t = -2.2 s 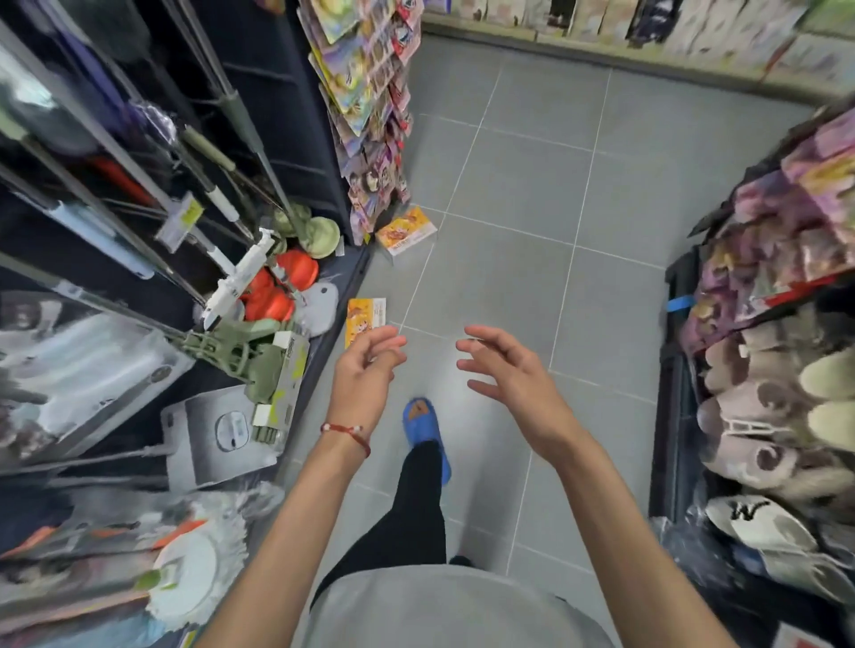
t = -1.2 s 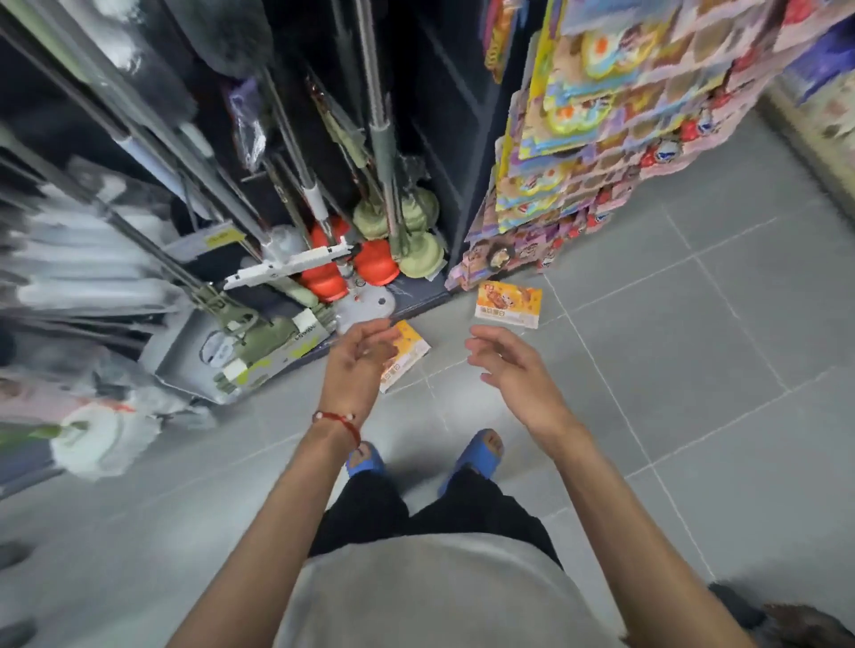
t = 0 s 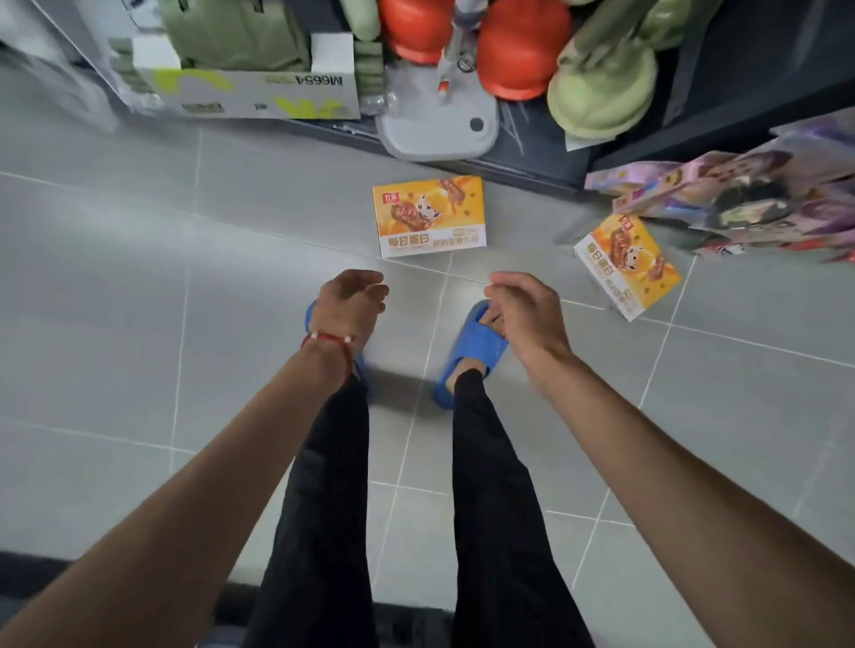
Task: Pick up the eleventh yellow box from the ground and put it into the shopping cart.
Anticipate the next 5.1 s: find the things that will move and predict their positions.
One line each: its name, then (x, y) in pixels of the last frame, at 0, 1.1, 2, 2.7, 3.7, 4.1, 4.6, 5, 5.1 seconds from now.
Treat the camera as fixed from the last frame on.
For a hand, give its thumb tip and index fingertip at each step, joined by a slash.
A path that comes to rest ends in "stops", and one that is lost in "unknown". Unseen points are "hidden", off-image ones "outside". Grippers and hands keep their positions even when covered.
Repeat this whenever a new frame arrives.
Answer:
yellow and white snack box: (429, 215) (427, 216) (416, 293) (107, 436) hidden hidden hidden hidden hidden
left hand: (375, 291)/(384, 282) (394, 205)/(388, 209) (340, 261)/(345, 255) unknown
right hand: (489, 288)/(482, 278) (456, 206)/(470, 214) (460, 268)/(502, 291) unknown

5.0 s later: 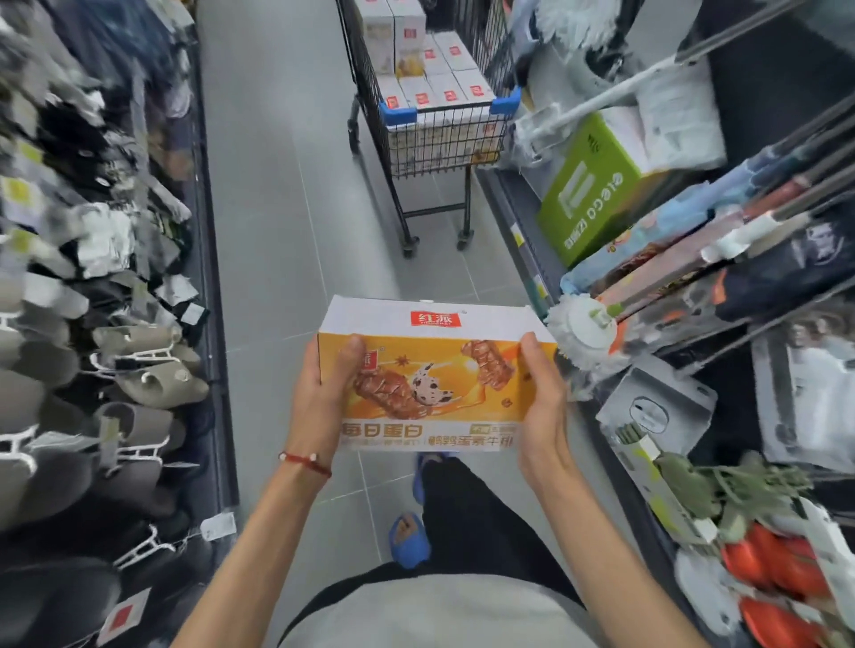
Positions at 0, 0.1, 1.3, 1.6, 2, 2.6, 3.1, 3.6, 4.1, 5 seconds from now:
yellow and white snack box: (434, 375) (425, 354) outside outside outside outside outside outside outside outside
left hand: (360, 345)/(356, 330) (355, 317)/(352, 306) outside outside outside outside outside outside outside outside
right hand: (527, 345)/(501, 343) (510, 313)/(486, 317) outside outside outside outside outside outside/(449, 12) (425, 6)/(448, 23) outside/(428, 3)

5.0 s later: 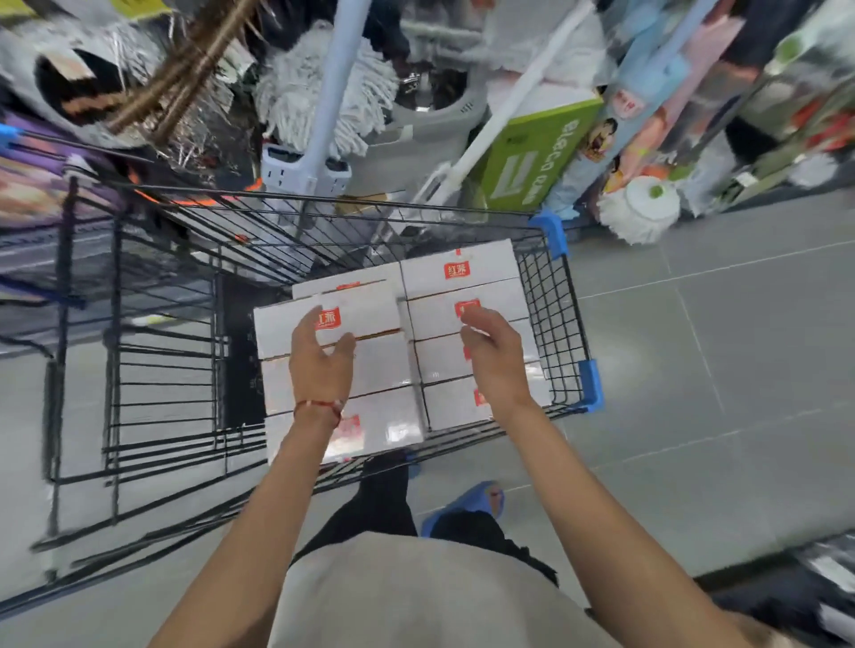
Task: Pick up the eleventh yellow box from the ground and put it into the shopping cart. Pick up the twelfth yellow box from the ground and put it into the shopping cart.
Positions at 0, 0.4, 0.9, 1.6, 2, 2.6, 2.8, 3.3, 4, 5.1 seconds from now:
left hand: (347, 334)/(320, 307) (572, 333)/(580, 305) outside outside outside outside outside outside outside outside
right hand: (466, 338)/(459, 319) (654, 373)/(661, 354) outside outside outside outside outside outside outside outside

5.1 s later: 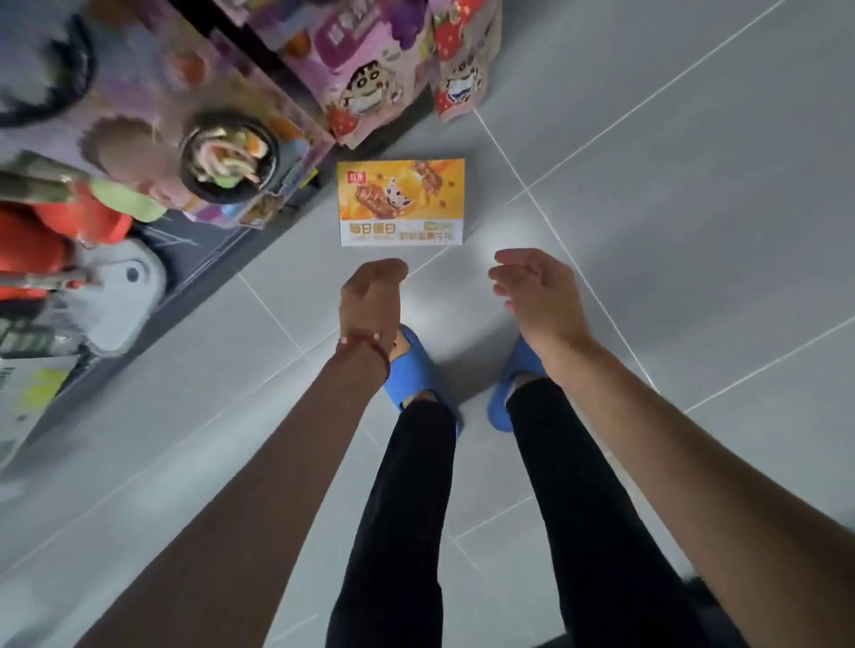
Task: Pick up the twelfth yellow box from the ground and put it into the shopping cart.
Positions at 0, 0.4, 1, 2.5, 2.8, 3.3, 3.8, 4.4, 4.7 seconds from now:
yellow and white snack box: (401, 202) (401, 202) (408, 220) hidden hidden hidden hidden outside outside
left hand: (406, 266)/(413, 265) (376, 229)/(355, 229) (367, 207)/(354, 219) unknown
right hand: (498, 271)/(489, 257) (471, 226)/(473, 219) (433, 190)/(445, 197) unknown

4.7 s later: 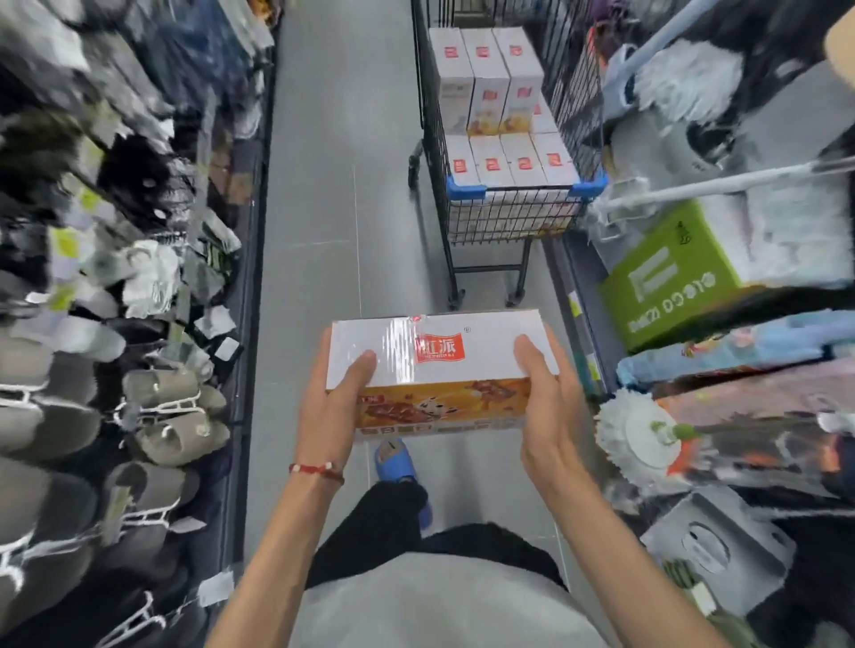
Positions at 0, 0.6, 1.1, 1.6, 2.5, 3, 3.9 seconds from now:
yellow and white snack box: (440, 370) (371, 114) outside outside outside (556, 18) (547, 44)
left hand: (371, 355)/(366, 333) (318, 83)/(316, 84) outside outside outside (551, 0)/(557, 8) (533, 12)/(536, 17)
right hand: (525, 341)/(524, 320) (428, 113)/(444, 103) outside outside outside (563, 26)/(583, 45) (549, 53)/(554, 67)

